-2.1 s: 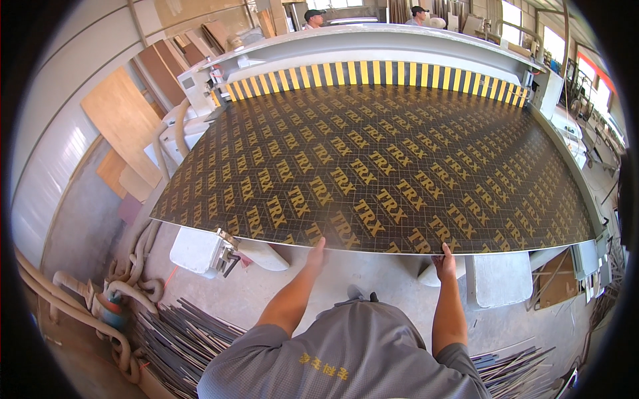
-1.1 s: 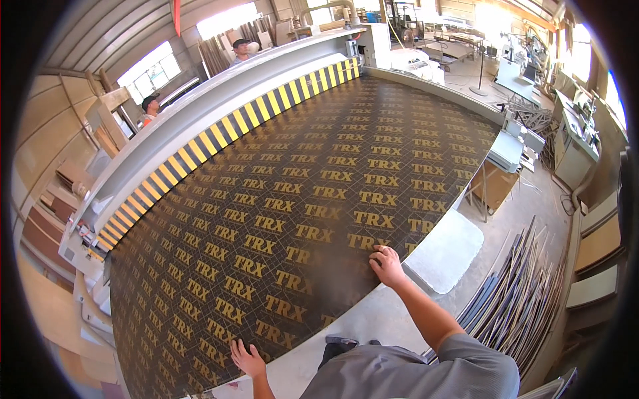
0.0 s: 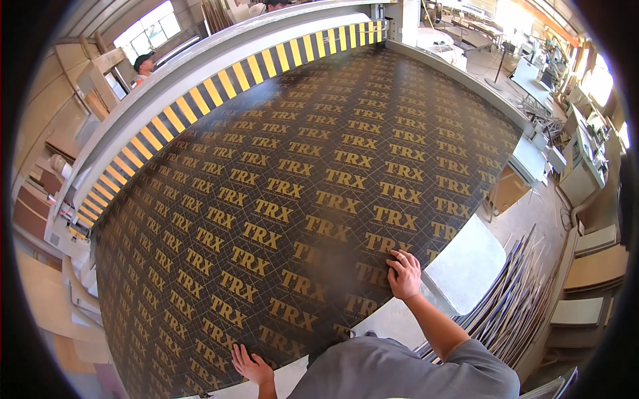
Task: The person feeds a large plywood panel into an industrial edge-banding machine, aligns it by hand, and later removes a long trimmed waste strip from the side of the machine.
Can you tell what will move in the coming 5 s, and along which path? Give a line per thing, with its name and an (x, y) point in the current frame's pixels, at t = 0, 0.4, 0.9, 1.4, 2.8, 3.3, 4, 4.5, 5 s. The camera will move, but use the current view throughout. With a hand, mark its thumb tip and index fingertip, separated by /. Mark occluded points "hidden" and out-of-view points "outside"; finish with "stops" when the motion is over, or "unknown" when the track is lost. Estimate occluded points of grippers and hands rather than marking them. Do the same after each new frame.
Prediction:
black plywood panel with gold TRX print: (285, 185) (278, 185) (294, 181) (286, 205) hidden hidden hidden hidden hidden
left hand: (251, 353)/(242, 345) (249, 351)/(240, 343) (246, 350)/(237, 343) (245, 346)/(238, 339) (567, 318)/(570, 310) (572, 298)/(573, 291) (567, 298)/(567, 295) (552, 259)/(549, 256) (533, 202)/(531, 194)
right hand: (394, 269)/(390, 262) (390, 268)/(388, 261) (387, 266)/(385, 260) (383, 265)/(382, 258) outside (552, 373)/(550, 374) (586, 247)/(583, 246) (576, 212)/(573, 210) (551, 163)/(550, 159)

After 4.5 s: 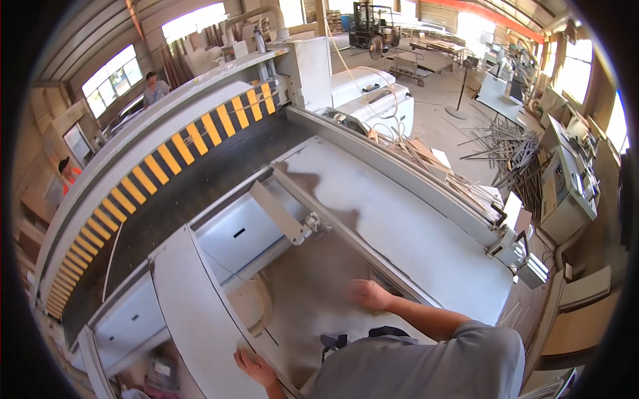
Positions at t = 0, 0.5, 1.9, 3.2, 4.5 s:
left hand: (256, 356)/(244, 350) (202, 283)/(192, 274) (154, 216)/(148, 213) (187, 189)/(181, 183) (220, 195)/(221, 188)
right hand: (352, 298)/(346, 294) (309, 221)/(306, 215) (316, 192)/(325, 183) (300, 180)/(310, 172) (297, 179)/(307, 172)

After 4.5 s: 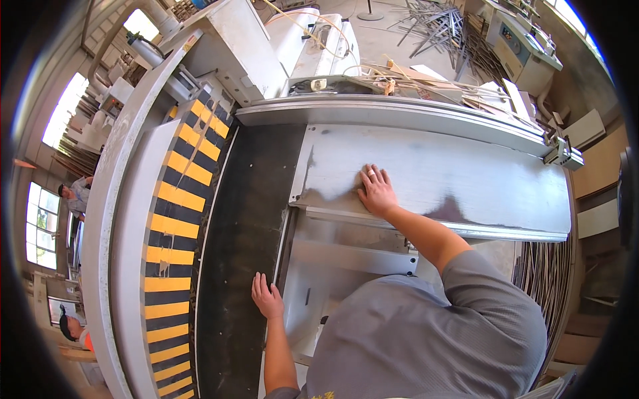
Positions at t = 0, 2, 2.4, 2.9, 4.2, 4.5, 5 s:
left hand: (273, 283)/(264, 273) (273, 282)/(262, 275) (273, 283)/(262, 275) (266, 287)/(254, 279) (257, 287)/(246, 280) stops

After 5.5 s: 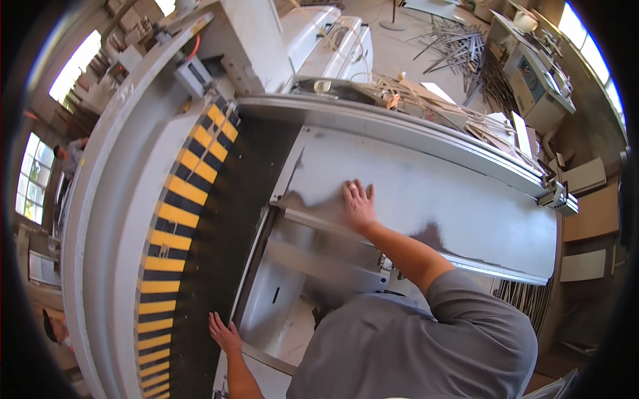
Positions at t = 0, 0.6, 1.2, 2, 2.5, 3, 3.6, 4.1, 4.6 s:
right hand: (342, 208)/(344, 190) (347, 201)/(348, 184) (354, 198)/(353, 182) (351, 197)/(349, 181) (352, 197)/(352, 182) (353, 195)/(352, 176) unknown

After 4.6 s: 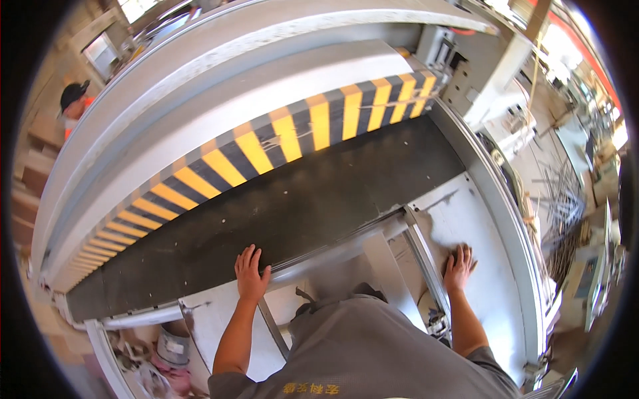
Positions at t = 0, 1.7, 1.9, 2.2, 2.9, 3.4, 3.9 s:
long thin plywood waste strip: hidden (226, 331) (543, 225) (594, 276) hidden hidden hidden
right hand: (453, 258)/(461, 246) (414, 288)/(401, 299) (505, 271)/(493, 269) (586, 287)/(585, 279) (489, 275)/(500, 272) (480, 263)/(489, 260) (483, 260)/(494, 258)

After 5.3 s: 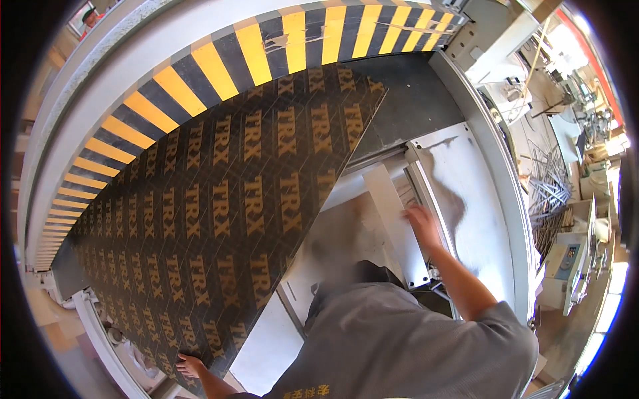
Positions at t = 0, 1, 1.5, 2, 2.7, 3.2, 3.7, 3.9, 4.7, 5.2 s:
black plywood panel with gold TRX print: (205, 209) (256, 247) (308, 244) (311, 207) (290, 128) (283, 109) (304, 94) (304, 88) hidden hidden
left hand: (179, 349)/(173, 360) (224, 362)/(209, 359) (291, 366)/(274, 360) unknown
right hand: (421, 211)/(414, 209) (374, 297)/(373, 296) (415, 284)/(422, 265) (416, 264)/(427, 244) (388, 170)/(399, 151) (434, 157)/(449, 152) stops

